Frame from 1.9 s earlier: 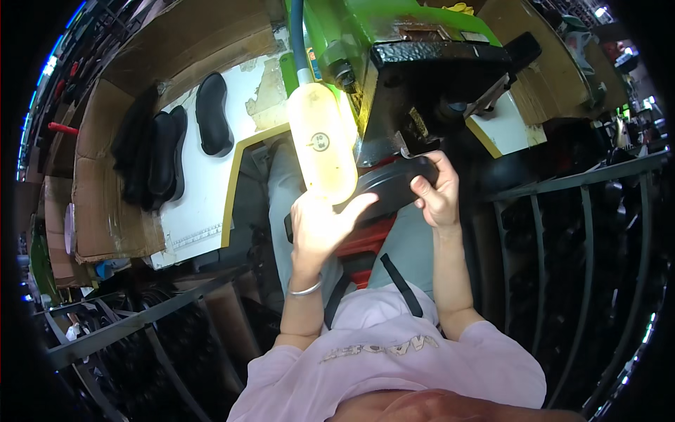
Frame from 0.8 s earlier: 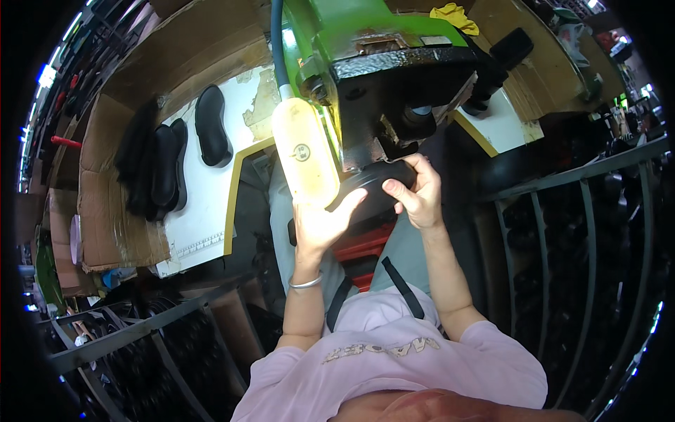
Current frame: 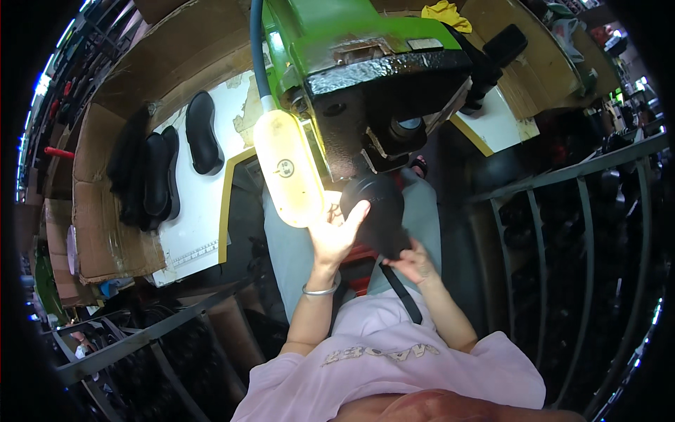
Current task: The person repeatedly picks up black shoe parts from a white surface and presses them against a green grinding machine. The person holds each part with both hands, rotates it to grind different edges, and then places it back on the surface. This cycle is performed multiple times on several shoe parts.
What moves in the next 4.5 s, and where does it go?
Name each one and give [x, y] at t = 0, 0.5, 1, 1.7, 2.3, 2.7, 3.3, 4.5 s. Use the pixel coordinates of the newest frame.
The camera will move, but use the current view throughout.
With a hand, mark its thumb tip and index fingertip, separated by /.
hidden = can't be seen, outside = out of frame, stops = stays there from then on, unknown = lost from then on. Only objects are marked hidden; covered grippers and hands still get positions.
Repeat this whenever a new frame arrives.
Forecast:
black shoe sole: [378, 214] [396, 189] [419, 174] [403, 179] [393, 183] [383, 188] [378, 182] [342, 204]
left hand: [362, 203]/[353, 198] [352, 203]/[337, 189] [372, 198]/[359, 181] [358, 203]/[347, 188] [360, 209]/[344, 198] [343, 205]/[332, 192] [354, 200]/[335, 191] [339, 218]/[312, 199]
right hand: [402, 255]/[394, 232] [455, 170]/[458, 151] [479, 150]/[482, 127] [463, 134]/[462, 109] [452, 162]/[461, 121] [436, 155]/[443, 114] [435, 165]/[445, 124] [370, 209]/[390, 169]

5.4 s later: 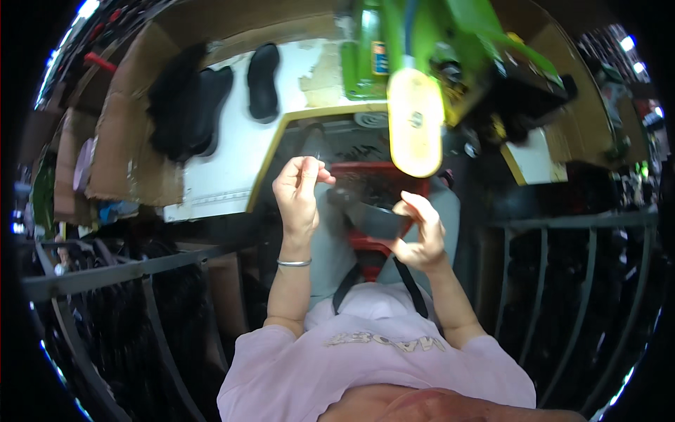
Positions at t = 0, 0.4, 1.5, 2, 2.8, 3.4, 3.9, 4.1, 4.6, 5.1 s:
black shoe sole: [371, 218] [307, 69] stops
black shoe sole: [200, 111] [202, 105] [406, 207] [426, 218] [426, 211] [444, 189] [440, 179] [422, 183] [412, 190] [409, 184]
left hand: [313, 161]/[320, 165] [218, 147]/[205, 132] [362, 215]/[369, 195] [397, 214]/[397, 185] [420, 197]/[412, 179] [397, 211]/[383, 180] [392, 205]/[378, 172] [366, 204]/[351, 174] [373, 211]/[355, 193] [371, 198]/[357, 181]
right hand: [377, 234]/[400, 201] [330, 117]/[314, 103] [437, 223]/[439, 198] [439, 243]/[445, 234] [420, 255]/[415, 241] [487, 198]/[496, 179] [488, 175]/[496, 158] [471, 181]/[481, 164] [450, 192]/[466, 174] [449, 182]/[460, 165]

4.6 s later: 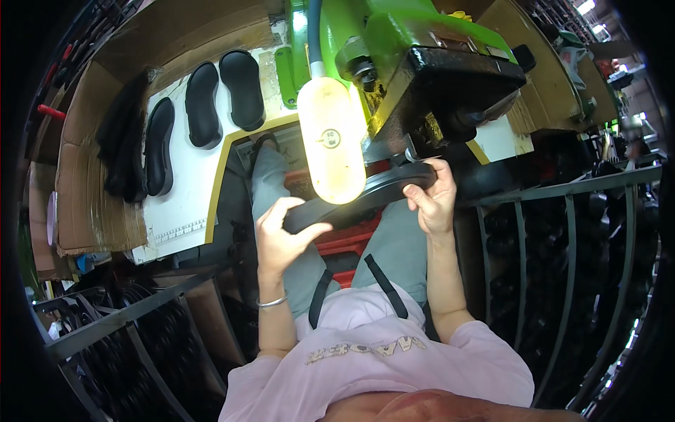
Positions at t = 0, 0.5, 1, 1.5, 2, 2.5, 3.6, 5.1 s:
black shoe sole: [361, 195] [356, 190] [354, 194] [354, 194] [353, 196] [354, 199] [399, 177] [402, 175]
left hand: [326, 222]/[304, 208] [320, 211]/[302, 196] [363, 194]/[361, 177] [348, 197]/[332, 183] [354, 189]/[338, 193] [356, 200]/[345, 191] [347, 201]/[331, 186] [354, 187]/[341, 168]
right hand: [404, 188]/[419, 166] [402, 177]/[411, 157] [406, 176]/[417, 159] [385, 184]/[397, 168] [382, 180]/[393, 164] [355, 199]/[363, 183] [455, 165]/[457, 141] [452, 149]/[459, 119]

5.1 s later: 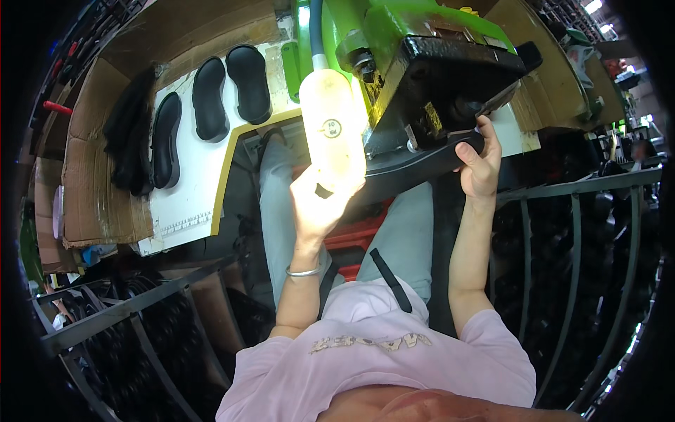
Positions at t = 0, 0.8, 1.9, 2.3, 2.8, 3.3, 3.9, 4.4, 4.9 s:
black shoe sole: [406, 169] [391, 169] [357, 182] [337, 204] [230, 82] [242, 79] [247, 83] stops
black shoe sole: [166, 140] [166, 140] [166, 140] [166, 140] [157, 140] [187, 214] [377, 203] [403, 196] [398, 171]
left hand: [359, 180]/[347, 162] [349, 184]/[336, 173] [342, 202]/[319, 179] [326, 221]/[310, 209] [191, 172]/[170, 166] [228, 259]/[217, 258] [373, 206]/[360, 182] [373, 199]/[358, 182] [358, 212]/[338, 173]
right hand: [457, 144]/[465, 114] [434, 168]/[444, 130] [382, 190]/[394, 161] [333, 210]/[349, 176] [273, 113]/[256, 103] [261, 119]/[257, 89] [386, 235]/[382, 218] [442, 208]/[452, 193] [455, 146]/[465, 121]

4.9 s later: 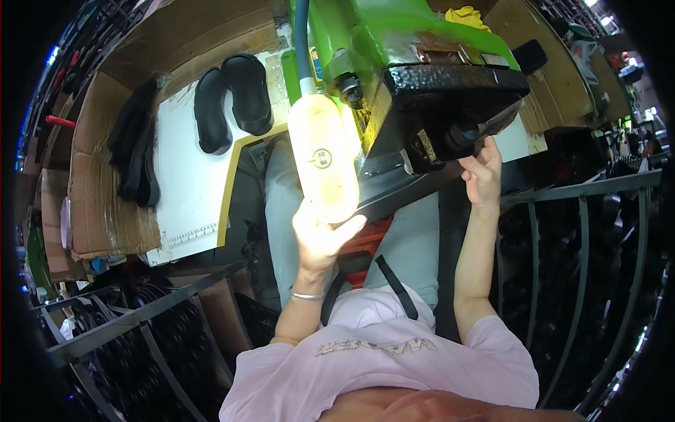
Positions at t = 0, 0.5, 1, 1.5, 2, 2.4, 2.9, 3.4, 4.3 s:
black shoe sole: [401, 184] [402, 179] [372, 199] [347, 210] [345, 211] [325, 219] [336, 209] [358, 208] [421, 186]
left hand: [362, 224]/[341, 185] [370, 210]/[353, 182] [319, 224]/[300, 202] [296, 229]/[280, 210] [300, 227]/[277, 207] [271, 241]/[260, 224] [370, 196]/[356, 184] [358, 204]/[349, 198] [366, 195]/[357, 185]
right hand: [460, 154]/[470, 127] [468, 143]/[481, 116] [431, 177]/[445, 151] [406, 178]/[416, 151] [409, 179]/[421, 158] [369, 197]/[380, 172] [393, 185]/[400, 168] [364, 198]/[373, 180] [473, 178]/[479, 162]

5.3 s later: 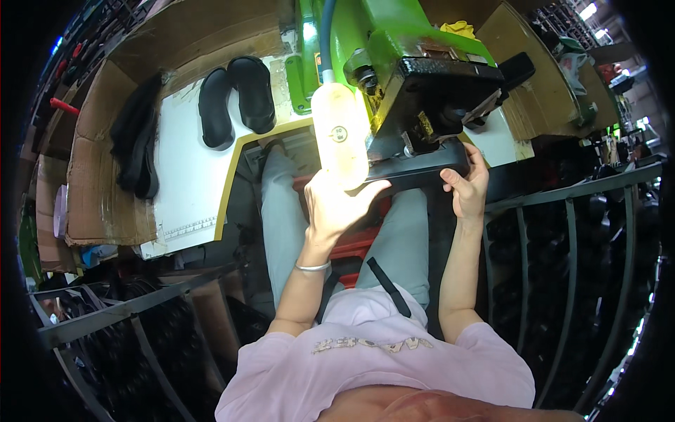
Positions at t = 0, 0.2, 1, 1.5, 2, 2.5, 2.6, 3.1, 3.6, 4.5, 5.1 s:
black shoe sole: [399, 171] [388, 175] [386, 181] [362, 187] [349, 191] [353, 194] [354, 193] [359, 204] [343, 202] [349, 198] [347, 197]
left hand: [378, 185]/[358, 173] [367, 190]/[351, 177] [372, 190]/[359, 176] [350, 207]/[332, 186] [330, 200]/[315, 187] [324, 195]/[324, 196] [329, 182]/[327, 184] [318, 214]/[322, 216] [378, 211]/[356, 178] [367, 202]/[351, 189] [368, 206]/[350, 181]
right hand: [441, 170]/[456, 144] [428, 171]/[442, 143] [428, 167]/[437, 140] [387, 198]/[409, 167] [373, 199]/[390, 172] [375, 204]/[393, 175] [381, 198]/[397, 175] [355, 205]/[385, 172] [393, 199]/[405, 171] [389, 197]/[403, 173] [387, 202]/[403, 174]

